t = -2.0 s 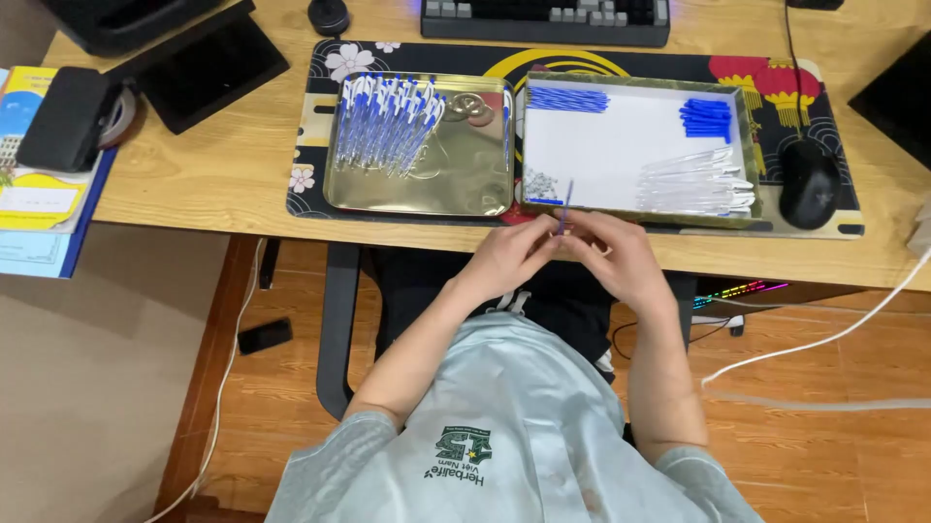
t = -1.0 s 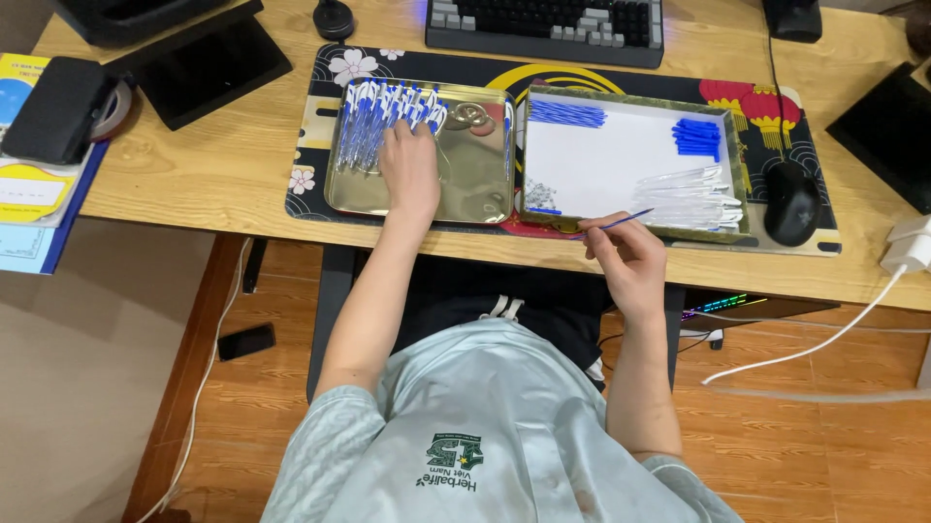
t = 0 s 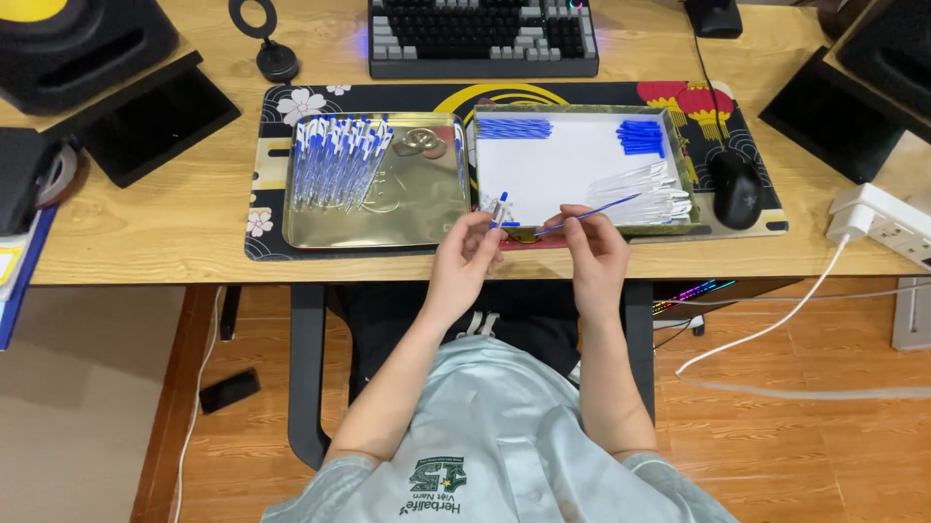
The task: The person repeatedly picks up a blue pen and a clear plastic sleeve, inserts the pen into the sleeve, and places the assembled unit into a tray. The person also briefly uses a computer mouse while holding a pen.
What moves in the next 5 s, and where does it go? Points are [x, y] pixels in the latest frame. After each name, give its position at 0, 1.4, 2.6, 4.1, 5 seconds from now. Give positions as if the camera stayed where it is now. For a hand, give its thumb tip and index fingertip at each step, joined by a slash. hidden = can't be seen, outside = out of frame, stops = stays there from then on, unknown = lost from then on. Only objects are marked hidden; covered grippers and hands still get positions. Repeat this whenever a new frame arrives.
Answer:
thin blue ink refill: [588, 214] [533, 272] [564, 232] [607, 222] [646, 206]
clear pen barrel with white clip: [495, 218] [495, 229] [502, 251] [503, 248] [508, 242]
blue pen plunger: [503, 199] [472, 203] [523, 238] [538, 235] [585, 203]
left hand: [495, 235]/[495, 220] [496, 225]/[493, 210] [517, 253]/[503, 241] [524, 251]/[519, 242] [512, 251]/[511, 242]
right hand: [570, 221]/[561, 209] [507, 243]/[500, 240] [540, 241]/[525, 232] [563, 225]/[561, 219] [604, 198]/[604, 191]

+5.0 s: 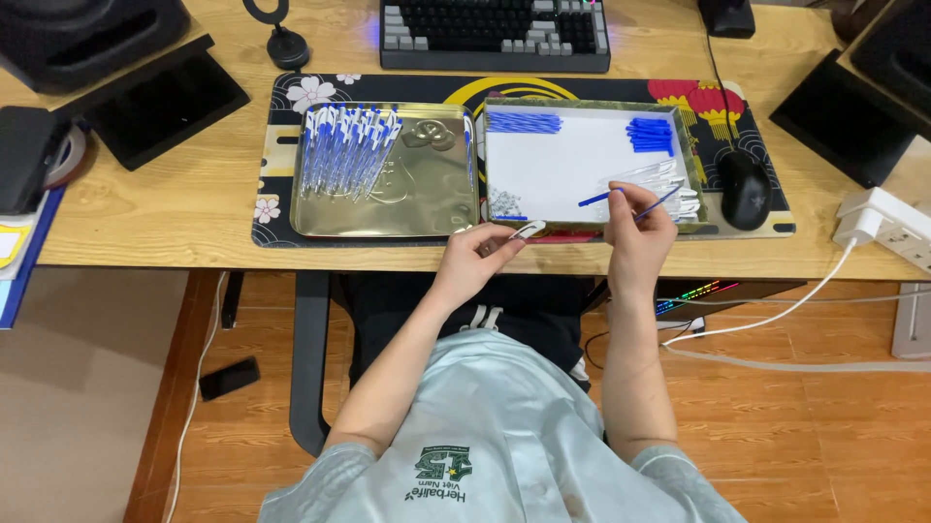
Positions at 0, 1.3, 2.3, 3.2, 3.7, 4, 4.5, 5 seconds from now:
thin blue ink refill: [656, 203] hidden [539, 248] [613, 227] [594, 230] [624, 226] [692, 184] [672, 191]
clear pen barrel with white clip: [515, 237] [518, 239] [500, 240] [541, 218] [552, 202] [581, 195] [651, 143] [642, 185]
blue pen plunger: [595, 199] [643, 129] hidden hidden hidden hidden hidden hidden
thin blue ink refill: hidden hidden hidden hidden hidden [549, 237] [545, 221] [543, 214]
left hand: [519, 246]/[518, 237] [522, 249]/[522, 238] [500, 237]/[499, 218] [496, 225]/[497, 208] [537, 248]/[536, 235] [542, 254]/[540, 244] [525, 248]/[528, 240] [527, 246]/[528, 243]
right hand: [614, 195]/[614, 188] [650, 134]/[647, 128] [513, 250]/[499, 251] [562, 221]/[558, 212] [539, 221]/[539, 211] [566, 212]/[567, 201] [625, 163]/[626, 146] [664, 196]/[665, 189]

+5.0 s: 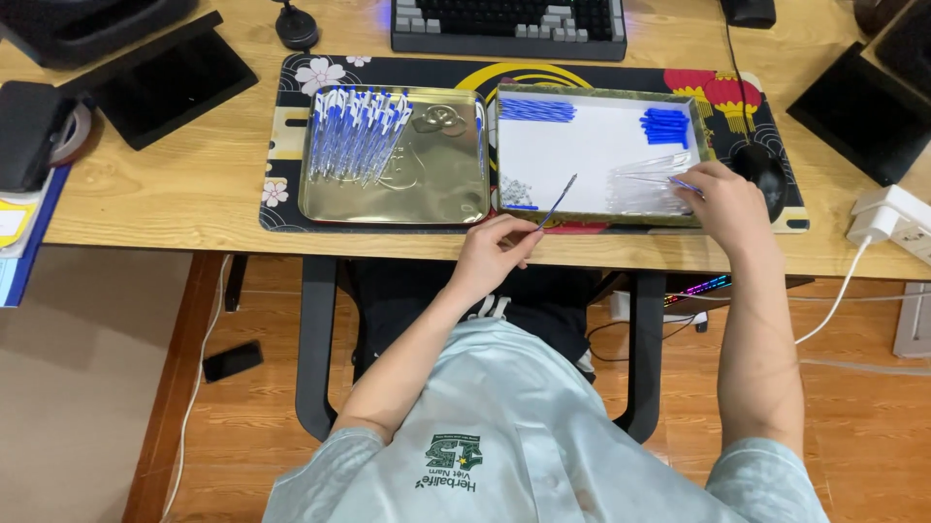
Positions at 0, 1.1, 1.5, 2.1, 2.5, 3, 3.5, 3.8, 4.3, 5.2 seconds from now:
thin blue ink refill: [685, 185] [629, 175] [658, 136] [537, 146] [548, 143] [542, 181] [534, 136] [525, 127] [524, 116] hidden
thin blue ink refill: [556, 205] [553, 204] [548, 192] [541, 190] [528, 190] [509, 203] hidden hidden hidden [522, 195]
small metal pen spring: [572, 180] [570, 180] [585, 152] hidden hidden hidden hidden hidden hidden hidden
left hand: [538, 237]/[539, 234] [534, 234]/[536, 224] [528, 230]/[532, 220] [533, 227]/[536, 219] [524, 220]/[533, 215] [511, 211]/[521, 207] [519, 217]/[530, 210] [520, 217]/[531, 211] [519, 216]/[533, 216] [523, 224]/[526, 215]
right hand: [678, 190]/[678, 182] [575, 182]/[569, 174] [591, 147]/[588, 137] [528, 172]/[530, 169] [526, 156]/[528, 155] [511, 196]/[501, 187] [546, 144]/[544, 136] [539, 132]/[537, 122] [527, 120]/[541, 110] [607, 178]/[616, 120]

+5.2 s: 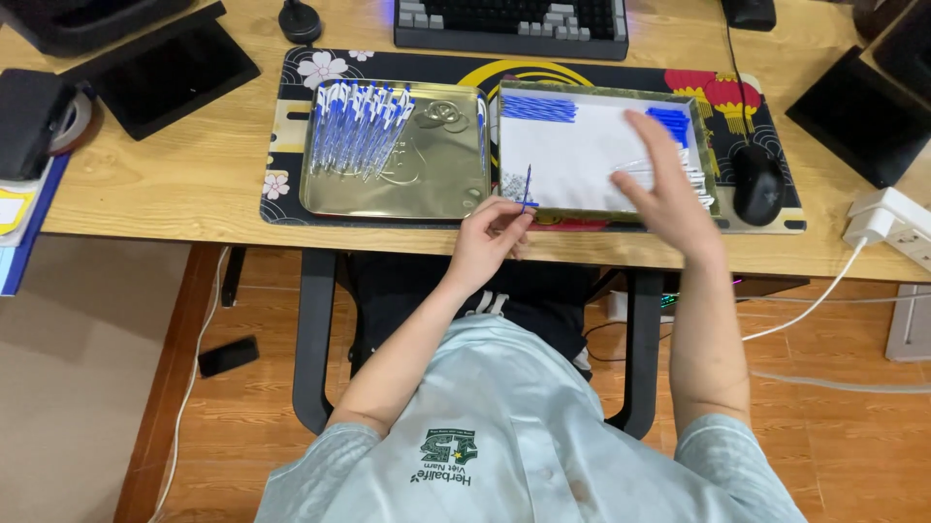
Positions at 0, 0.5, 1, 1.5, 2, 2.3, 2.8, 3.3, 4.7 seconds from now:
thin blue ink refill: [527, 190] [528, 187] [526, 184] [525, 182] [539, 188] [535, 186] [520, 220] [518, 244] [512, 345]
black computer mouse: [756, 185] [751, 175] [742, 172] [731, 170] [735, 172] [739, 164] [737, 169] [738, 171] [732, 165]
left hand: [528, 220]/[531, 211] [529, 221]/[533, 216] [527, 220]/[531, 217] [525, 220]/[533, 214] [531, 227]/[539, 223] [533, 228]/[536, 220] [542, 235]/[521, 234] [547, 239]/[569, 271] [560, 358]/[665, 344]
right hand: [613, 174]/[623, 116] [739, 156]/[776, 143] [737, 165]/[754, 146] [720, 167]/[733, 147] [778, 164]/[770, 153] [760, 152]/[764, 143] [726, 176]/[757, 144] [725, 174]/[755, 146] [722, 169]/[753, 143]

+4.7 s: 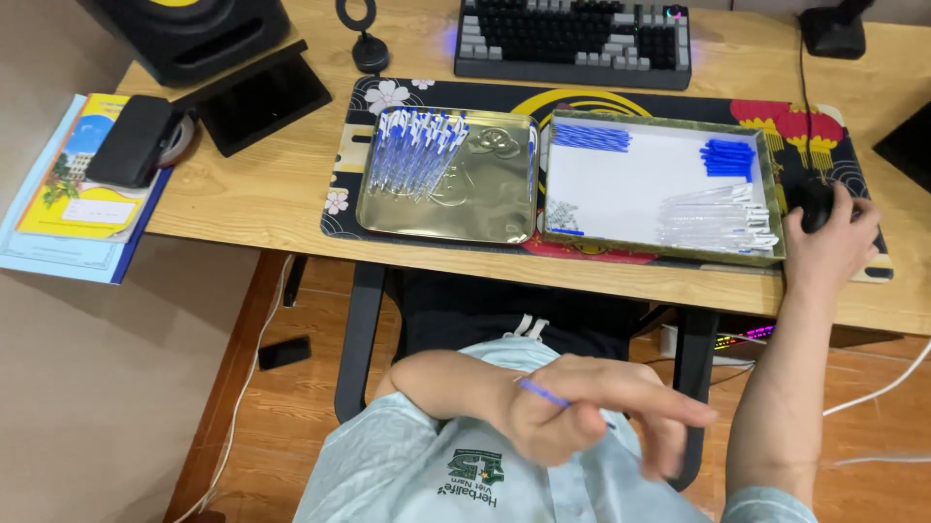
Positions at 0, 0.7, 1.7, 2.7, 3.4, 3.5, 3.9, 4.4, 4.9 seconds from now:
thin blue ink refill: [543, 392] [537, 217] [545, 226] [554, 224] [558, 228] [559, 227] [553, 226] stops
black computer mouse: [810, 208] [835, 218] [817, 216] [822, 214] [805, 217] [805, 217] [809, 215] [830, 220] [822, 219]
left hand: [589, 413]/[705, 410] [537, 228]/[551, 226] [548, 234]/[553, 224] [549, 237]/[559, 227] [553, 240]/[559, 234] [553, 241]/[559, 235] [550, 238]/[557, 227] [551, 237]/[558, 225] [549, 236]/[554, 215]
right hand: [798, 211]/[837, 186] [820, 221]/[862, 198] [805, 218]/[832, 194] [813, 217]/[840, 190] [795, 222]/[815, 193] [795, 221]/[815, 194] [794, 222]/[825, 196] [818, 224]/[848, 199] [808, 222]/[840, 198]

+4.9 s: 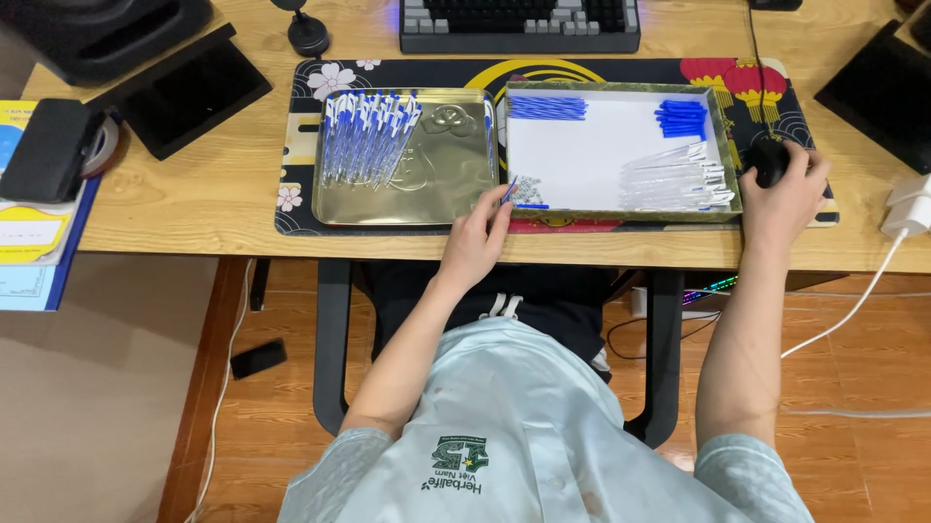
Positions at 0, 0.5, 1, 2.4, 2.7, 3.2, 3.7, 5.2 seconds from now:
black computer mouse: [767, 169] [763, 170] [765, 169] [777, 170] [767, 167] [748, 173] [775, 168] [755, 163]
left hand: [508, 210]/[511, 188] [512, 213]/[511, 204] [511, 212]/[512, 205] [505, 210]/[515, 196] [505, 211]/[512, 194] [506, 211]/[510, 196] [509, 209]/[516, 195] [513, 483]/[496, 470]
right hand: [755, 173]/[782, 147] [754, 172]/[776, 145] [754, 171]/[782, 143] [762, 174]/[799, 149] [755, 173]/[785, 151] [739, 174]/[754, 149] [763, 172]/[797, 145] [745, 164]/[767, 142]

